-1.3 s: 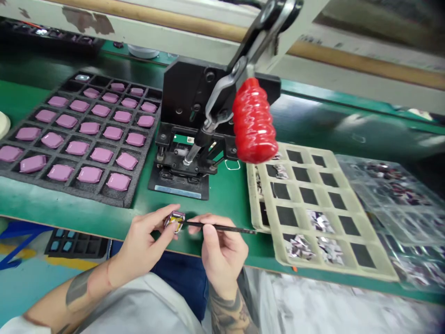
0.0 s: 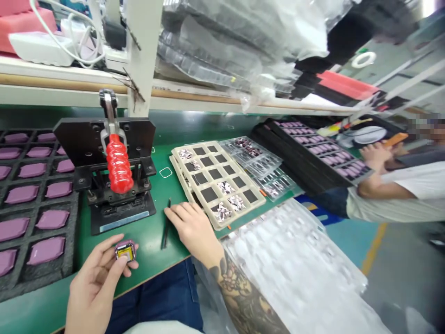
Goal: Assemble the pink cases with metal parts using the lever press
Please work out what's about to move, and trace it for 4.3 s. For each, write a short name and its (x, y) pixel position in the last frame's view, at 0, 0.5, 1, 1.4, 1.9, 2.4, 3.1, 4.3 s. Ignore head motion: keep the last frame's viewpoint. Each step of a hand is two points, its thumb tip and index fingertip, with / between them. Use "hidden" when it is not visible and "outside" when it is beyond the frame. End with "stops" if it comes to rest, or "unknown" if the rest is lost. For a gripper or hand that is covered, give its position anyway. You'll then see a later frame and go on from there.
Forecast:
pink case with yellow insert: (126, 251) (131, 257) (127, 254) (130, 259) (132, 260) (131, 260) (134, 270) (123, 261)
small metal part: hidden hidden hidden hidden hidden (226, 182) (132, 247) hidden
left hand: (125, 250)/(120, 235) (131, 260)/(128, 248) (131, 257)/(128, 249) (137, 261)/(133, 252) (139, 262)/(135, 255) (138, 263)/(136, 254) (142, 273)/(147, 271) (132, 256)/(124, 279)
right hand: (171, 215)/(165, 208) (225, 189)/(221, 190) (238, 182)/(234, 184) (233, 181)/(228, 181) (225, 182)/(223, 186) (228, 187)/(225, 186) (137, 245)/(116, 244) (132, 272)/(121, 254)

